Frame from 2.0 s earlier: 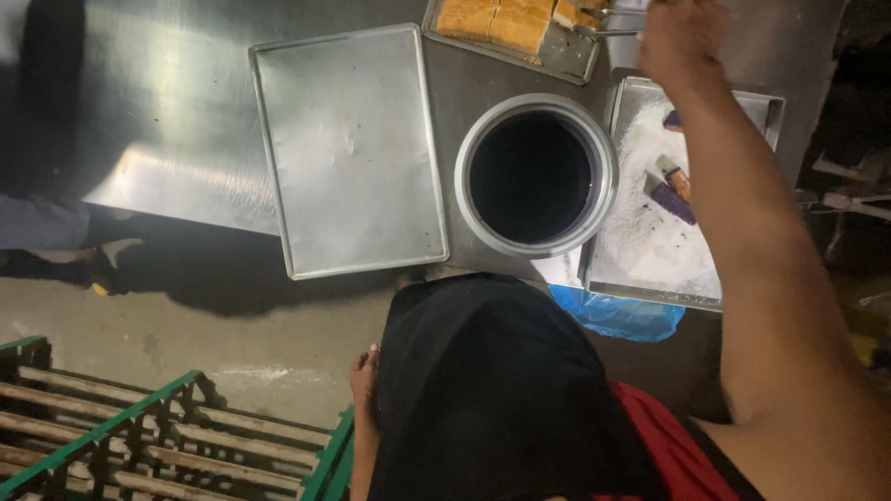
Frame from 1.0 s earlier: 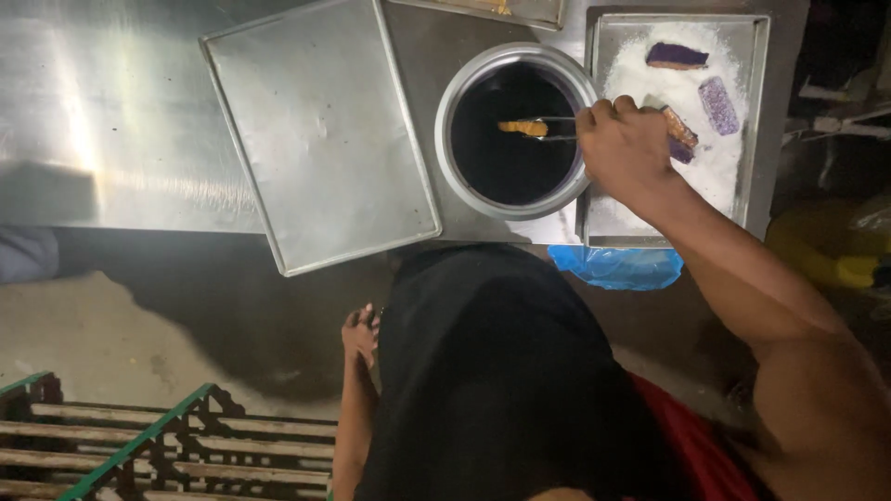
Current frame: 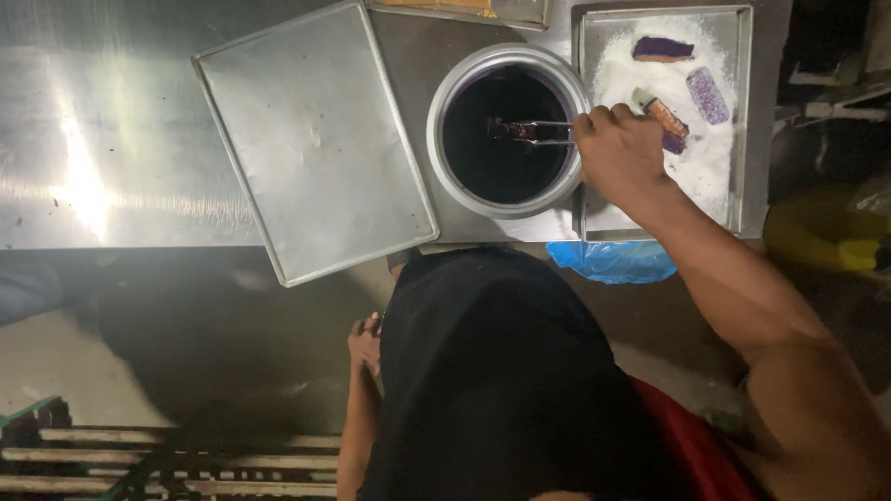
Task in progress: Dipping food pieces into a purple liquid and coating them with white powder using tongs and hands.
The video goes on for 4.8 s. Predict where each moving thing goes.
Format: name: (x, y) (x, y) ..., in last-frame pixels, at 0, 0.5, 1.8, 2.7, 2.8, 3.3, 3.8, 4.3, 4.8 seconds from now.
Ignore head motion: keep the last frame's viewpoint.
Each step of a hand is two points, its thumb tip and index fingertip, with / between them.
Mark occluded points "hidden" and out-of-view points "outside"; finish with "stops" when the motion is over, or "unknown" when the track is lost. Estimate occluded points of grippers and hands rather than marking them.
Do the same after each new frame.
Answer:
metal tongs: (551, 132) (557, 139) (577, 174) (724, 125) (753, 112) outside outside outside (557, 141)
rectangular cake piece: (510, 129) (502, 128) (490, 140) (662, 66) (688, 69) (665, 95) stops
rectangular cake piece: hidden hidden hidden hidden hidden hidden outside outside (506, 139)
left hand: (386, 319)/(382, 316) (373, 306)/(365, 312) (385, 313)/(412, 322) (393, 299)/(394, 295) (396, 318)/(398, 298) (388, 302)/(386, 305) (379, 324)/(381, 328) (375, 324)/(373, 328) (376, 298)/(373, 302)
right hand: (596, 150)/(592, 138) (598, 159)/(605, 148) (607, 208)/(620, 183) (736, 174)/(753, 152) (762, 157)/(785, 140) (721, 46)/(752, 15) outside outside (595, 157)/(589, 140)

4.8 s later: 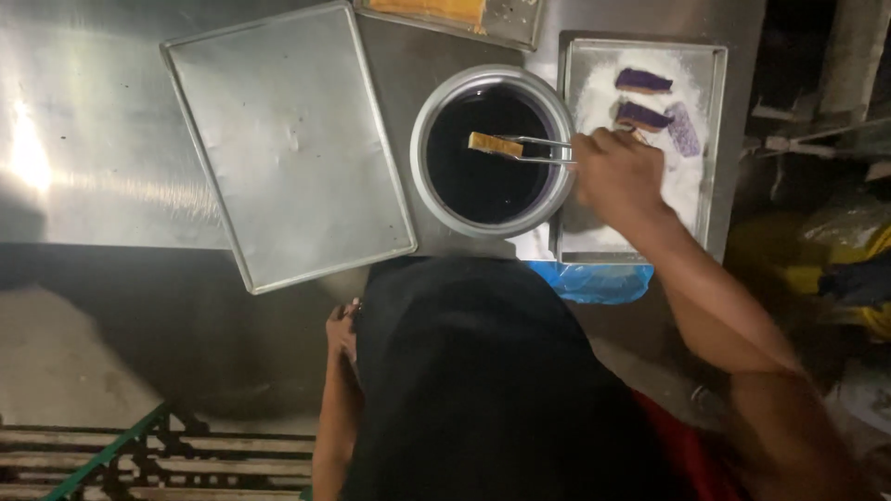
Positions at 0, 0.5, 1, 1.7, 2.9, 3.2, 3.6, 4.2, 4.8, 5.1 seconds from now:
metal tongs: (543, 150) (532, 152) (532, 154) (552, 159) (575, 175) (574, 177) (581, 188) (696, 197) outside outside
rectangular cake piece: (494, 145) (489, 143) (484, 142) (498, 132) (518, 137) (517, 138) (525, 147) (626, 191) stops
left hand: (356, 296)/(353, 300) (352, 310)/(351, 313) (366, 309)/(370, 309) (361, 303)/(360, 308) (365, 294)/(366, 296) (367, 290)/(367, 295) (369, 286)/(369, 290) (370, 281)/(370, 286) (355, 312)/(349, 318) (366, 334)/(368, 332)
right hand: (579, 168)/(574, 152) (565, 177)/(569, 163) (573, 178)/(576, 163) (583, 186)/(590, 164) (599, 210)/(613, 186) (598, 213)/(612, 191) (609, 224)/(622, 204) (715, 233)/(736, 214) outside outside

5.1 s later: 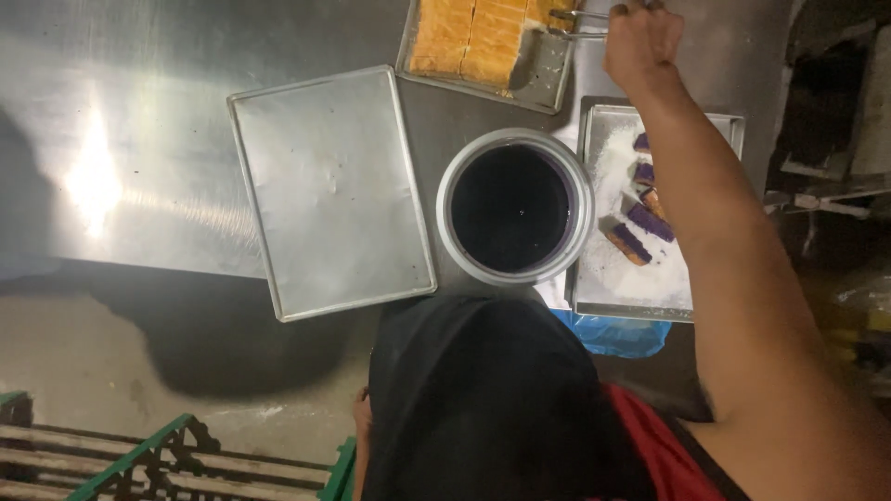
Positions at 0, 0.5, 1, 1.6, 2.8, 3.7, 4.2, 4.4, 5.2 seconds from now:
metal tongs: (581, 25) (597, 43) (616, 248) (583, 248) (575, 249) (590, 264) (586, 272) (584, 276) (676, 314)
rectangular cake piece: (551, 14) (552, 29) (558, 220) (542, 225) hidden (538, 212) (530, 214) (524, 218) (626, 237)
left hand: (375, 375)/(378, 372) (362, 353)/(357, 359) (369, 348)/(370, 339) (362, 352)/(364, 351) (360, 342)/(360, 352) (364, 336)/(361, 337) (362, 331)/(359, 332) (362, 334)/(366, 338) (364, 334)/(368, 343)
right hand: (624, 40)/(621, 22) (628, 68)/(644, 55) (652, 280)/(661, 260) (608, 277)/(619, 267) (601, 276)/(609, 264) (615, 300)/(631, 280) (607, 308)/(623, 289) (603, 309)/(621, 291) (683, 355)/(699, 338)

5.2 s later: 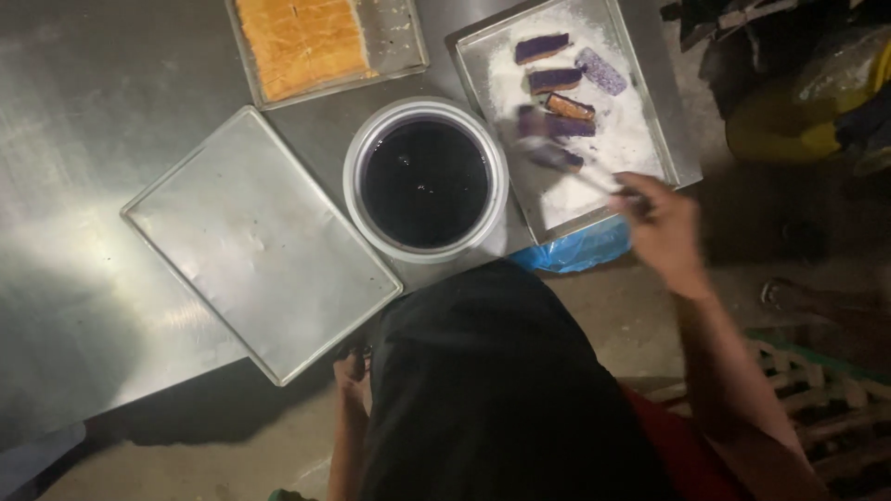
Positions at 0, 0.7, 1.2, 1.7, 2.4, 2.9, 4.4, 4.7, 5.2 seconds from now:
metal tongs: (585, 168) (602, 46) outside outside outside (448, 162) (455, 165) stops
rectangular cake piece: (533, 128) (624, 104) stops
rectangular cake piece: hidden hidden outside outside outside (408, 168) hidden hidden hidden
left hand: (357, 343)/(364, 349) (353, 337)/(357, 333) (359, 362)/(366, 365) (363, 365)/(364, 374) (354, 360)/(360, 364) (341, 344)/(346, 342) (349, 347)/(355, 354) (349, 346)/(354, 353) (349, 344)/(349, 344)
right hand: (610, 202)/(616, 179) (627, 85)/(644, 57) outside outside outside (483, 170)/(488, 157) (492, 182)/(490, 165) stops

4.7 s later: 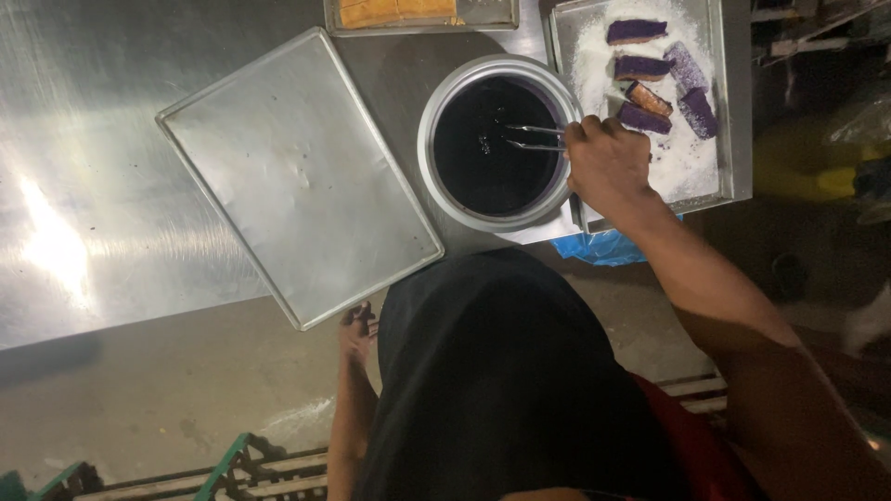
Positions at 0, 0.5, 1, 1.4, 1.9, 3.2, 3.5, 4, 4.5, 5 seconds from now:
metal tongs: (536, 136) (541, 140) (545, 152) (562, 154) (563, 166) (692, 135) (747, 100) outside outside outside
rectangular cake piece: hidden hidden (492, 134) (505, 117) (508, 132) (641, 99) (604, 79) stops
left hand: (366, 300)/(369, 308) (367, 298)/(365, 298) (367, 297)/(369, 300) (368, 297)/(363, 293) (374, 285)/(375, 291) (393, 298)/(394, 292) (379, 296)/(378, 297) (360, 299)/(361, 303) (369, 328)/(374, 331) (357, 229)/(362, 222)
right hand: (574, 165)/(578, 146) (575, 167)/(578, 147) (574, 172)/(579, 148) (586, 186)/(597, 162) (585, 201)/(598, 177) (695, 167)/(712, 152) (728, 142)/(747, 115) outside outside (616, 128)/(614, 144)

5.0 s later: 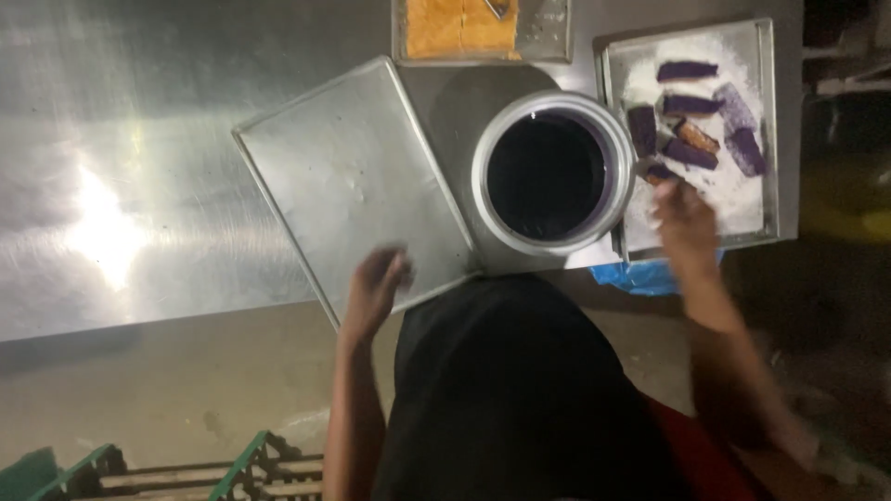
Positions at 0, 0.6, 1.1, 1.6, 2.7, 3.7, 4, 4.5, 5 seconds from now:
round metal pot of purple liquid: (551, 173) (578, 180) (515, 261) stops
metal tray of white powder: (691, 142) (691, 142) (667, 154) (665, 159) (634, 190) stops
left hand: (403, 263)/(406, 254) (481, 213)/(476, 195) (468, 292)/(460, 285) (622, 266)/(627, 246) (576, 206)/(576, 205) (576, 206)/(575, 197) (566, 223)/(563, 218) (563, 217)/(560, 221) (567, 218)/(573, 221)
right hand: (663, 182)/(658, 195) (638, 207)/(639, 205) (694, 236)/(739, 213) (661, 219)/(690, 188) (629, 84)/(643, 63) (610, 92)/(623, 95) (626, 105)/(637, 93) (635, 234)/(636, 215) (624, 210)/(626, 187)

